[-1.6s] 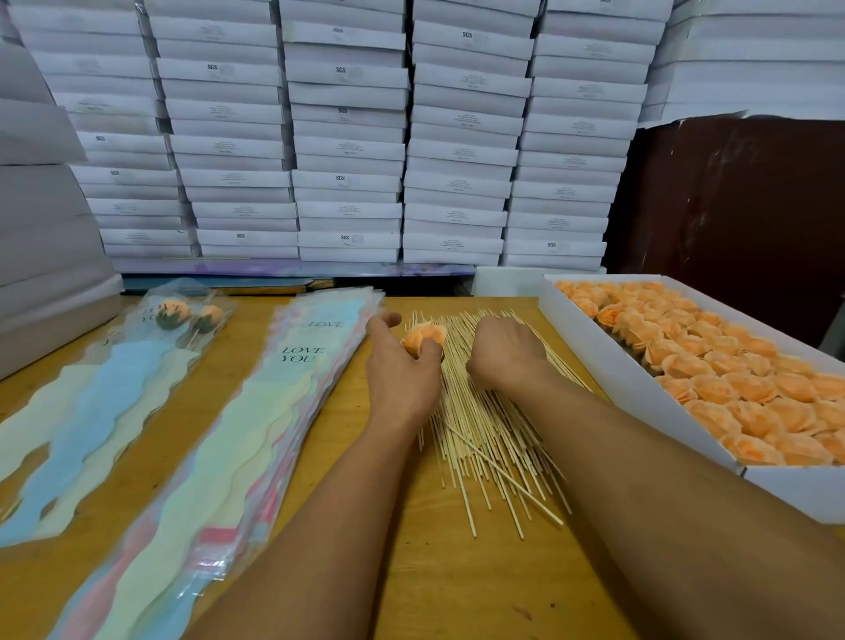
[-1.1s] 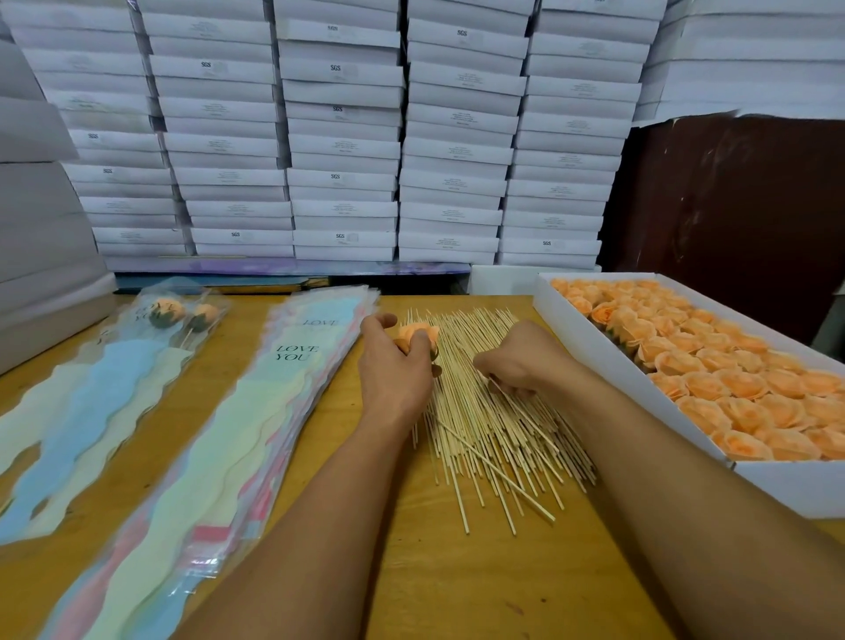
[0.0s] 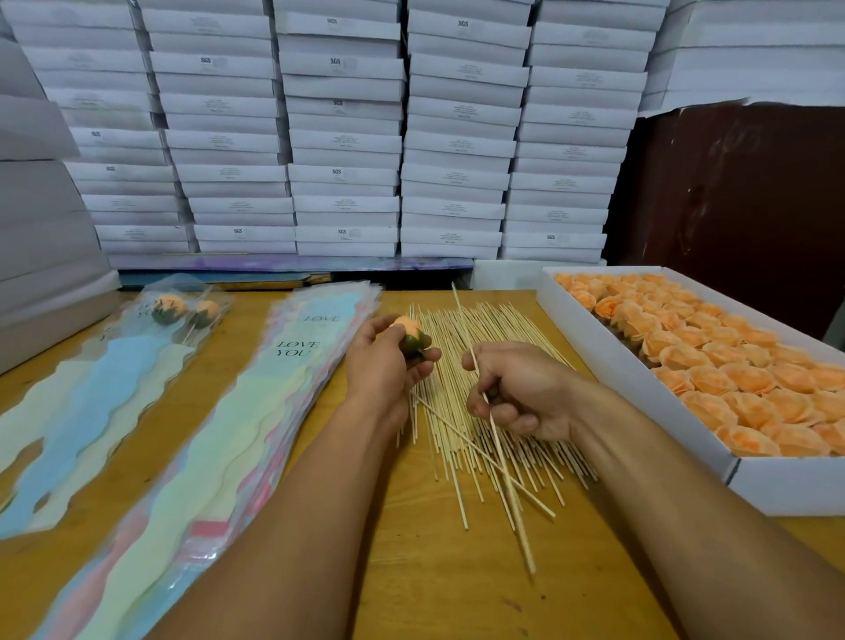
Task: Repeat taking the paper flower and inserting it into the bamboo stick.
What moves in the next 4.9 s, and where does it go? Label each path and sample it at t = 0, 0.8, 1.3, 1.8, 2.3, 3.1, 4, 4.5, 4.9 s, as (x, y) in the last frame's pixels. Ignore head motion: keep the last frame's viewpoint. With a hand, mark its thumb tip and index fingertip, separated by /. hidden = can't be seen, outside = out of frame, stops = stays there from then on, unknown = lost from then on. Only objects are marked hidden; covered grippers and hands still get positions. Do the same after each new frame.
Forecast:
orange paper rose: (409, 335) (403, 329) (397, 323) (398, 321) (398, 322) (400, 323) (399, 321) (402, 328) (399, 332)
thin bamboo stick: (492, 425) (566, 475) (562, 471) (539, 479) (542, 477) (542, 477) (545, 480) (546, 486) (544, 489)
left hand: (397, 329)/(400, 313) (400, 320)/(409, 325) (389, 309)/(410, 319) (388, 306)/(404, 314) (392, 307)/(404, 315) (393, 306)/(404, 313) (399, 312)/(395, 310) (406, 320)/(405, 318) (406, 324)/(403, 324)
right hand: (484, 387)/(463, 370) (451, 386)/(433, 336) (452, 346)/(425, 341) (435, 368)/(408, 332) (437, 364)/(410, 327) (437, 365)/(410, 328) (440, 365)/(413, 365) (441, 366)/(418, 369) (436, 373)/(413, 375)

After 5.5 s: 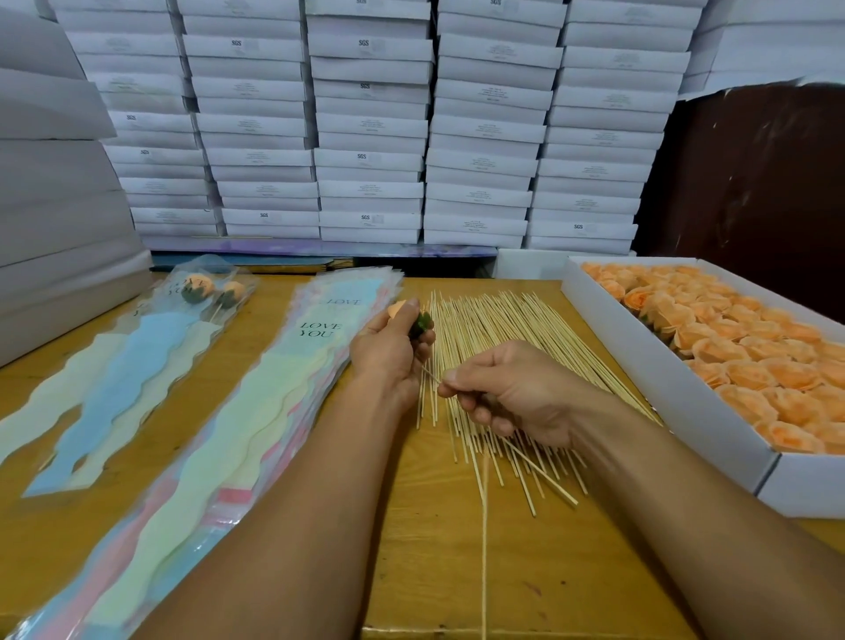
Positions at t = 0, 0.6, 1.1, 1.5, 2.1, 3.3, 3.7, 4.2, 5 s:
orange paper rose: (409, 318) (403, 322) (405, 318) (407, 317) (409, 316) (418, 296) (420, 296) (419, 297) (415, 310)
thin bamboo stick: hidden hidden hidden (512, 428) (526, 453) (530, 468) (532, 469) (533, 471) (533, 482)
left hand: (418, 305)/(411, 307) (410, 306)/(391, 306) (412, 304)/(399, 305) (414, 303)/(402, 305) (413, 299)/(417, 308) (413, 278)/(428, 295) (413, 277)/(427, 292) (419, 283)/(426, 291) (419, 294)/(423, 301)
right hand: (439, 373)/(443, 397) (433, 401)/(483, 394) (443, 372)/(486, 387) (477, 370)/(494, 385) (477, 374)/(477, 393) (458, 361)/(432, 354) (460, 362)/(431, 352) (462, 361)/(436, 356) (447, 367)/(443, 379)

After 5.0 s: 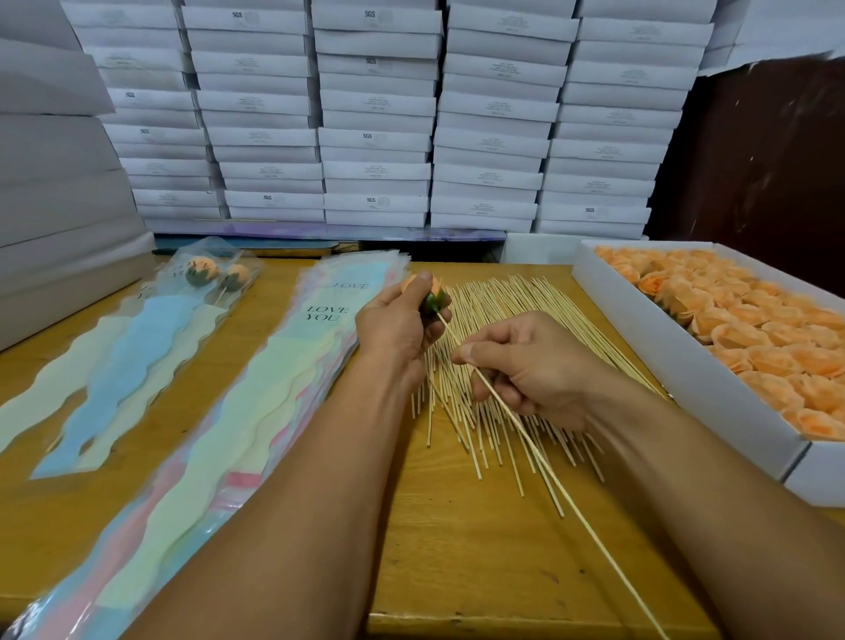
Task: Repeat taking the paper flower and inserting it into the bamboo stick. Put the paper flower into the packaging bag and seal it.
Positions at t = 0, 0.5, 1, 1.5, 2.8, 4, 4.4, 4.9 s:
orange paper rose: (425, 293) (447, 274) (454, 270) (447, 272) (443, 270) (458, 247) (451, 237) (460, 245)
thin bamboo stick: (548, 468) (559, 448) (554, 445) (551, 442) (530, 439) (561, 435) (556, 426) (559, 428)
clear LOVE YOU sleeve with pale green insert: (246, 408) (246, 408) (246, 408) (277, 391) (260, 367) (384, 483) (424, 467) (421, 475)
left hand: (429, 276)/(432, 284) (406, 296)/(409, 293) (397, 307)/(407, 314) (305, 302)/(310, 308) (335, 318)/(331, 319) (472, 290)/(438, 306) (448, 312)/(452, 325) (452, 339)/(457, 337)
right hand: (459, 351)/(455, 363) (479, 330)/(467, 346) (485, 328)/(469, 344) (480, 330)/(464, 345) (473, 330)/(460, 344) (486, 312)/(471, 325) (486, 311)/(474, 325) (492, 310)/(477, 324)

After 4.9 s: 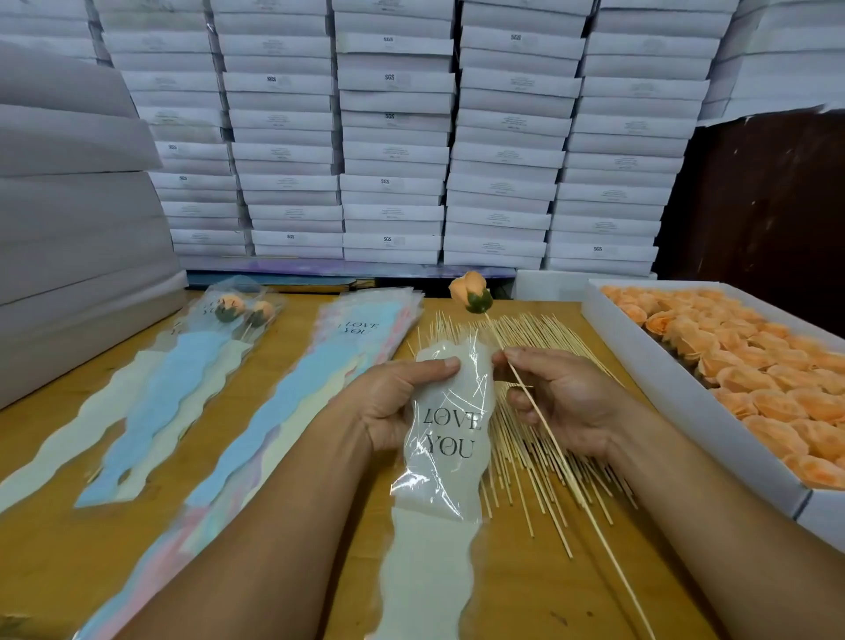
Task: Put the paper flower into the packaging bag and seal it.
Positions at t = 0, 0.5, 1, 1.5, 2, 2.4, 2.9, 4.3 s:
orange paper rose: (471, 292) (499, 291) (531, 289) (512, 270) (507, 259) (515, 260) (495, 265) (473, 290)
thin bamboo stick: (568, 468) (547, 369) (524, 349) (506, 334) (493, 327) (504, 340) (495, 347) (469, 424)
clear LOVE YOU sleeve with pale green insert: (436, 515) (420, 518) (418, 506) (418, 520) (412, 520) (408, 527) (404, 533) (419, 523)
left hand: (464, 379)/(469, 377) (468, 387)/(473, 388) (459, 394)/(480, 389) (465, 416)/(487, 402) (468, 415)/(467, 389) (462, 408)/(467, 386) (461, 410)/(461, 386) (460, 381)/(462, 364)
right hand: (502, 352)/(488, 365) (505, 308)/(501, 310) (511, 309)/(505, 303) (505, 297)/(501, 295) (502, 287)/(495, 284) (510, 290)/(505, 287) (493, 297)/(488, 295) (463, 317)/(450, 327)

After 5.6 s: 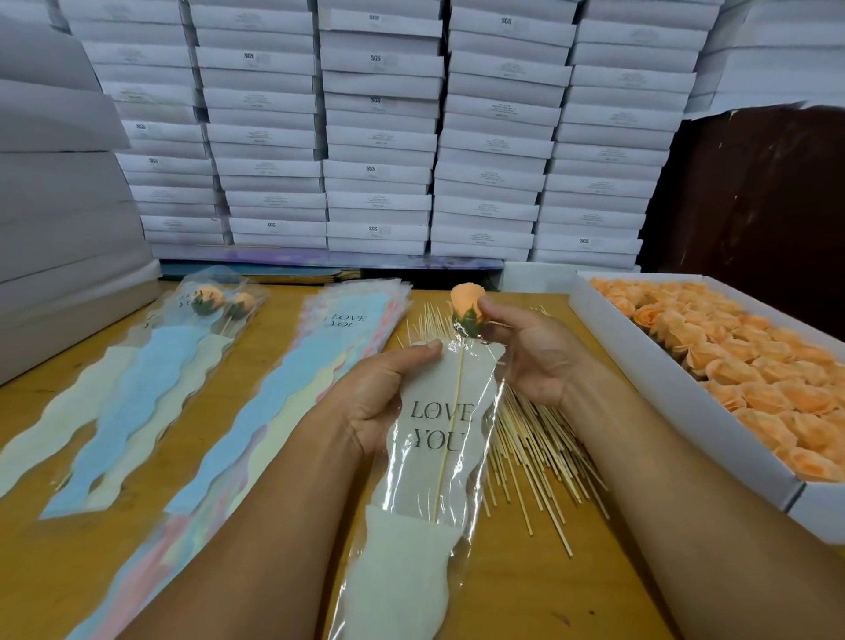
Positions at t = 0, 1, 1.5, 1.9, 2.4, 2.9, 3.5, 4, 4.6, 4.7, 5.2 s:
orange paper rose: (467, 307) (461, 355) (452, 391) (473, 377) (497, 356) (435, 319) (400, 312) (423, 288) (523, 280) (518, 270) (368, 236)
thin bamboo stick: (446, 455) (438, 497) (422, 528) (435, 515) (443, 490) (414, 457) (424, 463) (435, 440) (466, 396) (458, 396) (298, 356)
clear LOVE YOU sleeve with pale green insert: (415, 517) (413, 524) (402, 521) (415, 498) (429, 483) (410, 464) (419, 471) (434, 448) (459, 402) (454, 401) (291, 365)
left hand: (446, 358)/(457, 360) (421, 343)/(448, 352) (436, 322)/(447, 319) (445, 326)/(480, 355) (491, 432)/(497, 420) (449, 374)/(457, 375) (428, 354)/(432, 358) (434, 322)/(442, 339) (459, 419)/(449, 421) (457, 429)/(448, 417) (295, 384)/(281, 377)
right hand: (473, 305)/(457, 315) (492, 281)/(452, 345) (447, 351)/(442, 372) (464, 341)/(454, 337) (487, 327)/(495, 326) (485, 299)/(465, 350) (430, 478)/(445, 510) (425, 459)/(429, 479) (449, 393)/(449, 408) (449, 396)/(445, 409) (450, 382)/(436, 404)

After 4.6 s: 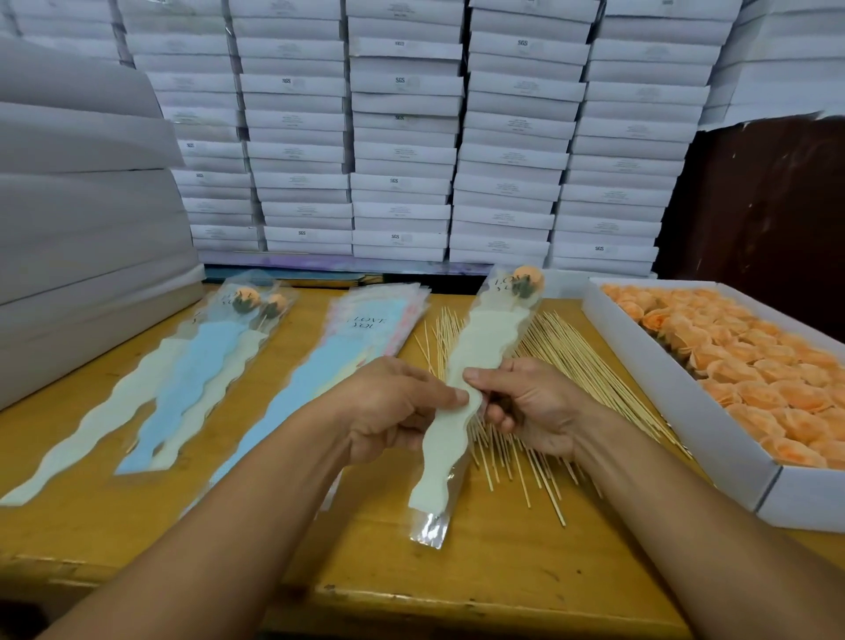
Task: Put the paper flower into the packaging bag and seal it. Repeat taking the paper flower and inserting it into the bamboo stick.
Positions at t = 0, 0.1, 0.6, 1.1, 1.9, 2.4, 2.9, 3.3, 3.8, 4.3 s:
orange paper rose: (526, 281) (521, 272) (390, 241) (241, 283) (230, 291) stops
thin bamboo stick: (473, 383) (466, 382) (327, 346) (183, 366) hidden hidden hidden hidden hidden hidden
clear LOVE YOU sleeve with pale green insert: (466, 387) (462, 386) (321, 352) (177, 361) (174, 370) stops
left hand: (466, 402)/(457, 404) (464, 411)/(456, 400) (324, 370)/(313, 363) (167, 392)/(153, 382) (216, 338)/(179, 351) (453, 330)/(450, 346) (470, 341)/(465, 355) (475, 343)/(471, 355) stops
right hand: (458, 380)/(458, 394) (457, 382)/(454, 395) (458, 370)/(447, 392) (458, 390)/(445, 398) (456, 390)/(447, 398) (472, 381)/(483, 394) (532, 323)/(527, 329) (649, 317)/(659, 307) (685, 353)/(691, 334) (700, 324)/(708, 306)

